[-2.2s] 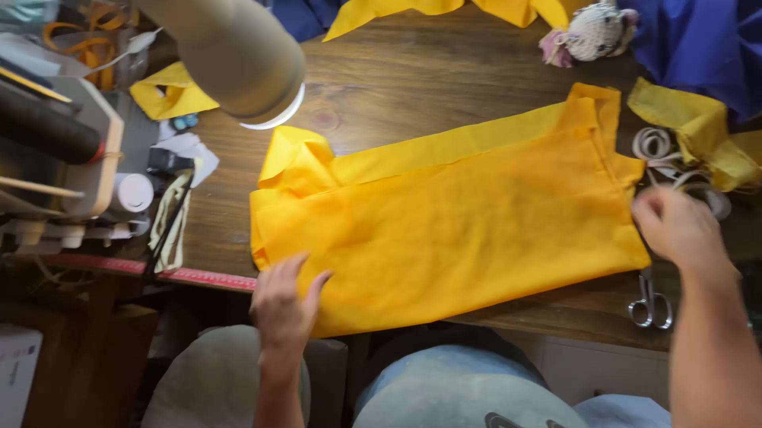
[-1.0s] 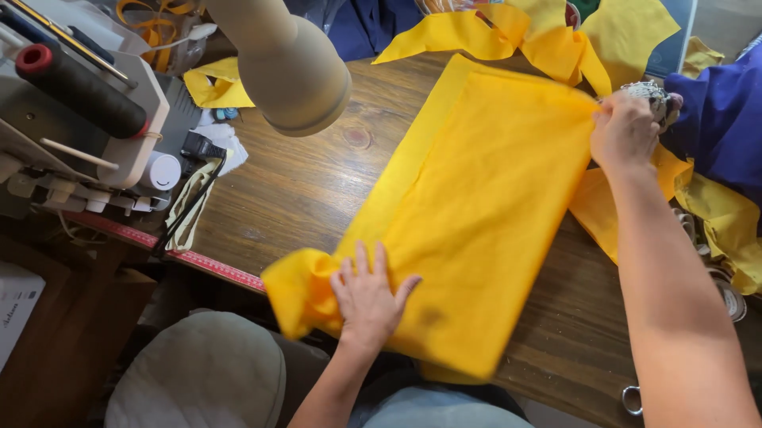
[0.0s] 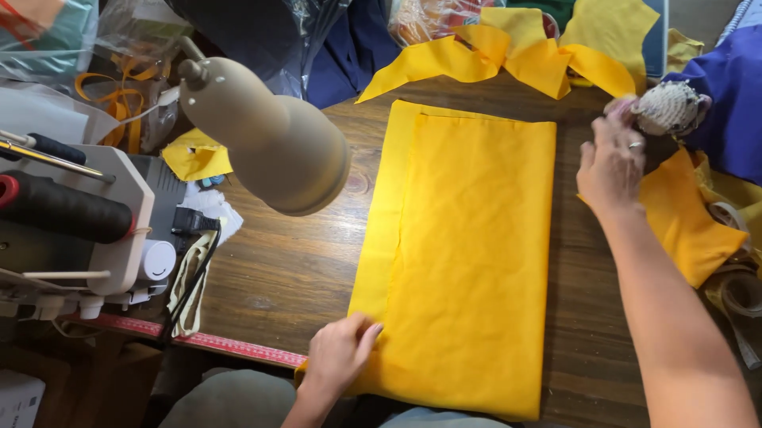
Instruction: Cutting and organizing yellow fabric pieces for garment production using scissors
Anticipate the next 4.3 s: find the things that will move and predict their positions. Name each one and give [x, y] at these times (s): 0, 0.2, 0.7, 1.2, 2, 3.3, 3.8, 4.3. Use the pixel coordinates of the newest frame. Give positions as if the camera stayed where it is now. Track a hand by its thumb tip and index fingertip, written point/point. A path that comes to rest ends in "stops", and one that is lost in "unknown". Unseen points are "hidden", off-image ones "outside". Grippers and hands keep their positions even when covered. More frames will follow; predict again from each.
large folded yellow fabric: [458, 256] [462, 260] [442, 251] [432, 251] [435, 248] [429, 258] stops
left hand: [378, 329]/[366, 334] [411, 288]/[393, 280] [391, 248]/[387, 253] [378, 227]/[374, 234] [392, 142]/[408, 114] [373, 160]/[380, 153] [376, 168]/[377, 161] [414, 255]/[389, 213]
right hand: [585, 147]/[593, 123] [557, 161]/[558, 152] [539, 141]/[539, 140] [522, 131]/[521, 112] [525, 115]/[526, 120] [524, 166]/[527, 165] [512, 154]/[518, 136] [469, 216]/[497, 182]

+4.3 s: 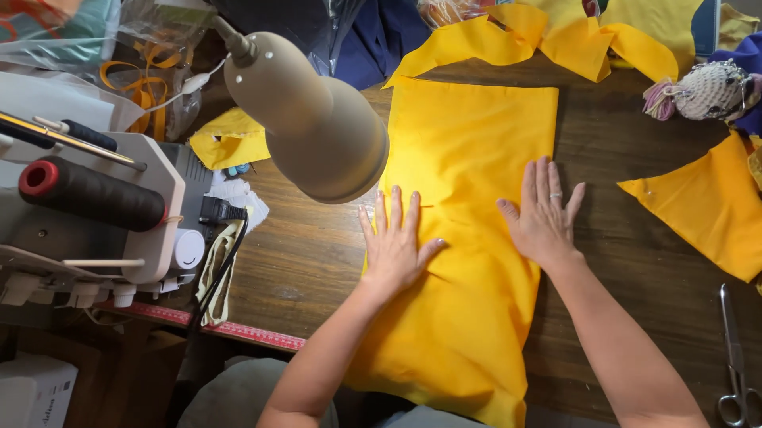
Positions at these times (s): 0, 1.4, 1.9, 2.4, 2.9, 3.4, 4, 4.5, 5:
large folded yellow fabric: [458, 244] [509, 201] [512, 198] [516, 217] [513, 223] [515, 233] [509, 241] [515, 242] [516, 236]
left hand: [444, 240]/[416, 196] [360, 371]/[315, 368] [262, 323]/[281, 322] [412, 396]/[374, 347] outside/[314, 426] [436, 319]/[432, 277] [422, 377]/[406, 353] [427, 386]/[415, 391] [432, 401]/[415, 375]
right hand: [501, 199]/[531, 165] [528, 254]/[554, 201] [528, 253]/[553, 197] [533, 250]/[557, 195] [533, 252]/[557, 195] [547, 419]/[594, 353] [592, 417]/[598, 415] outside/[606, 427] outside

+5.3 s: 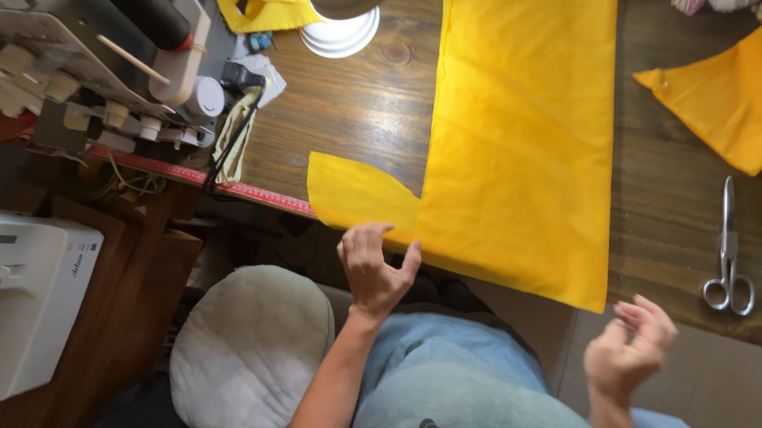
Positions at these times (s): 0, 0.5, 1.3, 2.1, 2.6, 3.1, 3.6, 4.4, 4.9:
large folded yellow fabric: [526, 125] [526, 125] [526, 125] [511, 107] stops
left hand: [415, 245]/[391, 230] [404, 201]/[381, 143] [479, 18]/outside outside outside outside outside [446, 143]/[433, 121] [492, 14]/outside
right hand: [625, 328]/[623, 309] [503, 265]/[542, 215] [596, 29]/[610, 10] outside outside outside outside [476, 43]/[488, 3] [454, 143]/[443, 98]

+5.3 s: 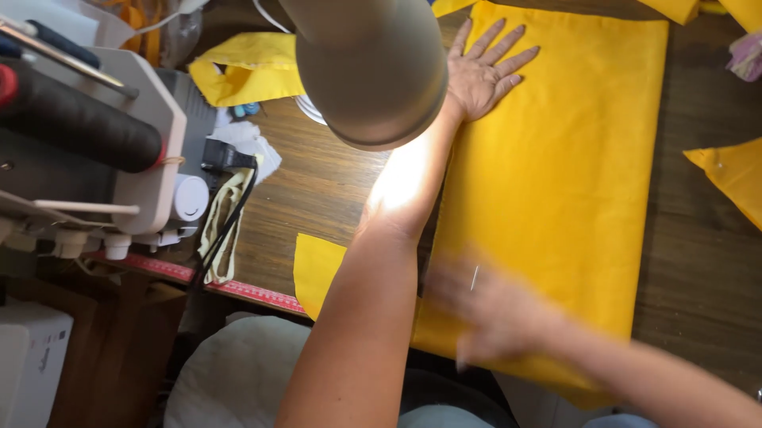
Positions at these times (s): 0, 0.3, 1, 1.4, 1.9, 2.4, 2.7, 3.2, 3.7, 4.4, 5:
large folded yellow fabric: [542, 190] [542, 190] [542, 190] [542, 190] [525, 216] [535, 220] [542, 210] stops
metal scissors: outside outside outside outside outside outside outside [757, 407] outside outside outside
left hand: [520, 79]/[534, 49] [534, 103]/[538, 73] [555, 206]/[548, 149] [561, 200]/[551, 143] [542, 215]/[546, 160] [517, 322]/[525, 268] [570, 370]/[588, 323] outside/[612, 373] [537, 399]/[615, 373] [541, 386]/[619, 364] [564, 418]/[622, 395]
right hand: [456, 360]/[428, 287] [539, 302]/[546, 242] [572, 160]/[609, 98] [582, 193]/[603, 127] [623, 403]/[627, 330] outside outside outside/[760, 409] outside outside outside

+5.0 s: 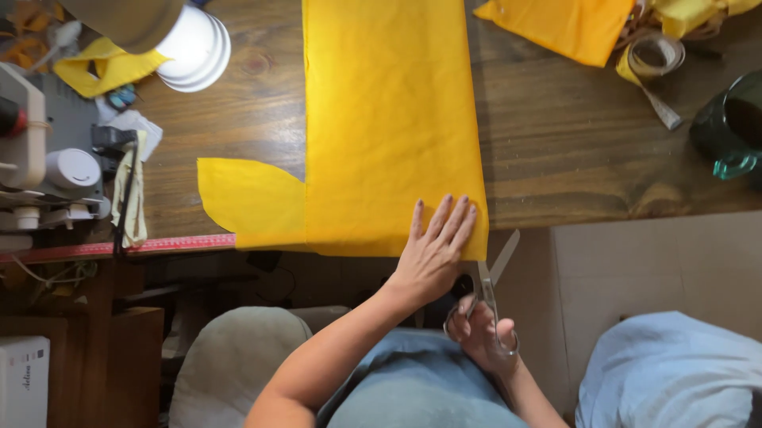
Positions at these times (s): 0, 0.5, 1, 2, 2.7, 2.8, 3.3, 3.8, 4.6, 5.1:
large folded yellow fabric: [391, 101] [397, 109] [390, 91] [392, 97] [392, 97] [392, 97] [392, 97] [392, 97] [399, 118] [404, 129]
metal scissors: [488, 289] [483, 270] [478, 253] [484, 257] [488, 264] [488, 262] [489, 256] [484, 253] [489, 258] [488, 259]
left hand: [451, 257]/[474, 209] [412, 13]/outside outside [451, 210]/[477, 183] [461, 222]/[473, 186] [461, 222]/[473, 186] [466, 224]/[472, 188] [460, 222]/[473, 191] [465, 258]/[472, 228] [461, 276]/[470, 246]

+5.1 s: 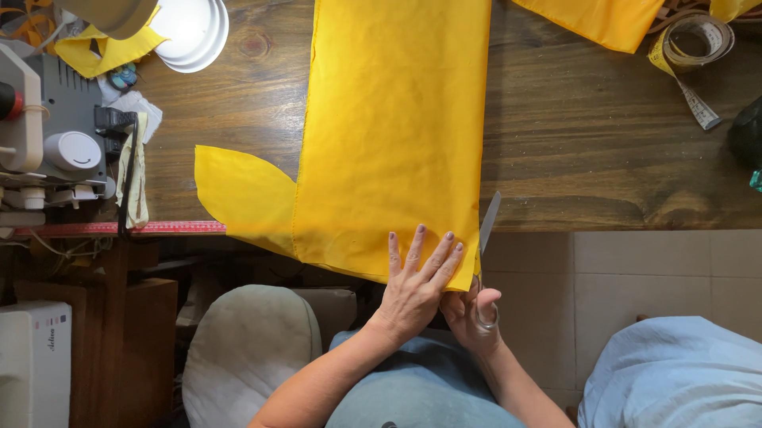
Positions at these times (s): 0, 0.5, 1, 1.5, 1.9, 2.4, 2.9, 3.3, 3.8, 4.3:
large folded yellow fabric: [395, 117] [401, 106] [402, 111] [402, 114] [399, 120] [399, 132] [397, 137] [397, 150] [394, 153] [393, 170]
metal scissors: [479, 262] [477, 267] [475, 265] [476, 248] [473, 264] [471, 265] [474, 247] [471, 261] [470, 248] [474, 240]
left hand: [451, 276]/[461, 246] [455, 212]/[458, 161] [474, 186]/[464, 132] [472, 189]/[465, 138] [469, 205]/[463, 151] [466, 219]/[461, 164] [466, 225]/[458, 170] [460, 189]/[455, 149] [462, 166]/[454, 118] [461, 185]/[451, 137]
right hand: [496, 294]/[457, 303] [503, 309]/[454, 300] [494, 303]/[457, 291] [506, 286]/[451, 273] [495, 303]/[452, 296] [481, 301]/[451, 297] [489, 280]/[454, 277] [491, 303]/[450, 295] [486, 284]/[449, 281] [501, 279]/[449, 269]

